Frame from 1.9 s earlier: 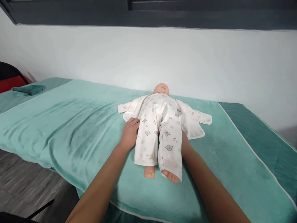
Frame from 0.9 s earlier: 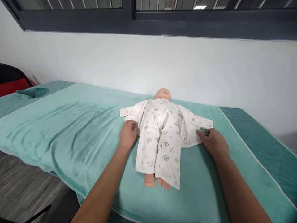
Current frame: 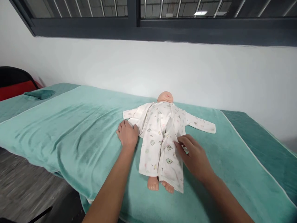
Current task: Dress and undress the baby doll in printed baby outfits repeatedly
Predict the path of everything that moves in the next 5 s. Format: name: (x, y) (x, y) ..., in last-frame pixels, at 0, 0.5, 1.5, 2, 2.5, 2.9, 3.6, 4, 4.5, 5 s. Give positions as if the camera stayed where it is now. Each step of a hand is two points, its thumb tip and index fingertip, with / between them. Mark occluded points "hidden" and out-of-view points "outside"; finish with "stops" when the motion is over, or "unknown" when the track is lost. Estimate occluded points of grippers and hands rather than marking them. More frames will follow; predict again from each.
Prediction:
white printed baby shirt: (167, 115) (164, 112) (161, 115) (160, 117) (159, 118) (160, 119) (161, 117) (165, 120) (162, 123) (161, 122)
left hand: (134, 125)/(130, 121) (137, 119)/(134, 124) (159, 127)/(160, 129) (161, 130)/(162, 132) (160, 129)/(163, 129) (157, 127)/(160, 129) (159, 127)/(163, 128) (152, 126)/(158, 123) (121, 115)/(123, 110) (125, 113)/(125, 109)
right hand: (178, 142)/(177, 144) (170, 107)/(169, 104) (158, 104)/(161, 104) (161, 100)/(158, 101) (158, 110)/(150, 111) (160, 111)/(152, 112) (166, 104)/(161, 107) (174, 103)/(170, 106) (161, 104)/(156, 105) (162, 105)/(158, 104)

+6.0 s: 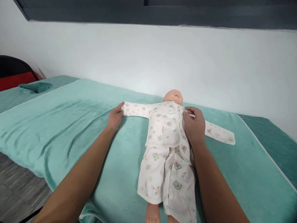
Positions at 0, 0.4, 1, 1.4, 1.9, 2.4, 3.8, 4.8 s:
white printed baby shirt: (169, 125) (168, 125) (171, 126) (173, 127) (172, 128) stops
left hand: (125, 110)/(124, 103) (124, 111)/(125, 104) (165, 101)/(167, 102) (176, 100)/(175, 102) (177, 102)/(176, 103) (178, 104)/(175, 101) (170, 105)/(177, 105) (176, 110)/(175, 113)
right hand: (185, 113)/(184, 108) (177, 108)/(182, 111) (185, 104)/(184, 106) (182, 103)/(180, 104) (179, 104)/(178, 104) (176, 108)/(176, 105) (180, 106)/(176, 108) (179, 116)/(182, 119)

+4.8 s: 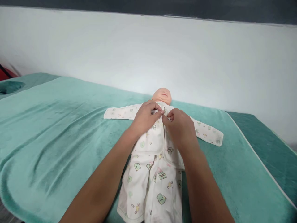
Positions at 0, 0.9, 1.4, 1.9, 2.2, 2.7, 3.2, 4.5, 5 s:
left hand: (162, 111)/(162, 113) (165, 111)/(163, 114) (164, 111)/(163, 114) (163, 114)/(165, 111) (160, 115)/(165, 113) (163, 126)/(158, 129) (164, 130)/(159, 129) (167, 130)/(161, 126) (160, 129)/(159, 124)
right hand: (166, 116)/(168, 120) (167, 114)/(169, 115) (165, 115)/(167, 115) (164, 121)/(163, 115) (167, 121)/(167, 117) (166, 138)/(170, 142) (166, 125)/(170, 136) (164, 120)/(168, 128) (163, 121)/(166, 128)

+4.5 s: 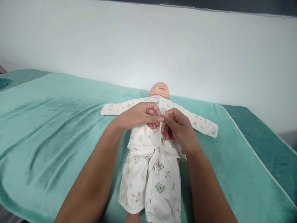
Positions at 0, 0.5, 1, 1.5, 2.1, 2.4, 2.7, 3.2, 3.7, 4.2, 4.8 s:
white printed baby pants: (151, 182) (151, 182) (151, 182) (151, 182) (151, 182) (151, 182) (151, 182) (149, 170) (147, 185) (149, 179) (147, 190)
left hand: (165, 122)/(160, 118) (159, 122)/(158, 117) (156, 123)/(158, 116) (158, 129)/(158, 123) (134, 133)/(136, 133) (129, 147)/(132, 141) (123, 148)/(124, 146) (121, 193)/(122, 188) (107, 217)/(110, 220) (145, 217)/(152, 217) (118, 204)/(125, 199)
right hand: (162, 112)/(166, 121) (162, 113)/(164, 120) (162, 112)/(164, 119) (160, 117)/(162, 118) (168, 125)/(165, 125) (157, 156)/(152, 158) (158, 170)/(152, 167) (146, 207)/(139, 206) outside outside outside

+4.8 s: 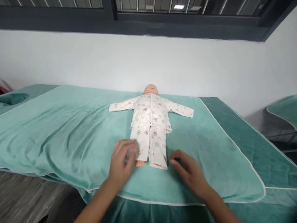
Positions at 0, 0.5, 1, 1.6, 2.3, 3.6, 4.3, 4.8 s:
left hand: (133, 149)/(136, 147) (116, 113)/(111, 106) (111, 110)/(111, 105) (111, 112)/(113, 106) (109, 112)/(110, 107) stops
right hand: (170, 158)/(170, 161) (187, 114)/(193, 112) (193, 105)/(193, 105) (182, 111)/(183, 108) (155, 128)/(152, 131) (149, 160)/(144, 164) (164, 165)/(160, 165) (170, 146)/(169, 150)

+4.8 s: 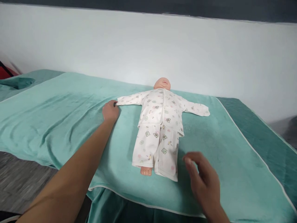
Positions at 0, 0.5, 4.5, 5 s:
right hand: (186, 157)/(184, 160) (176, 116)/(178, 112) (222, 162)/(223, 145) unknown

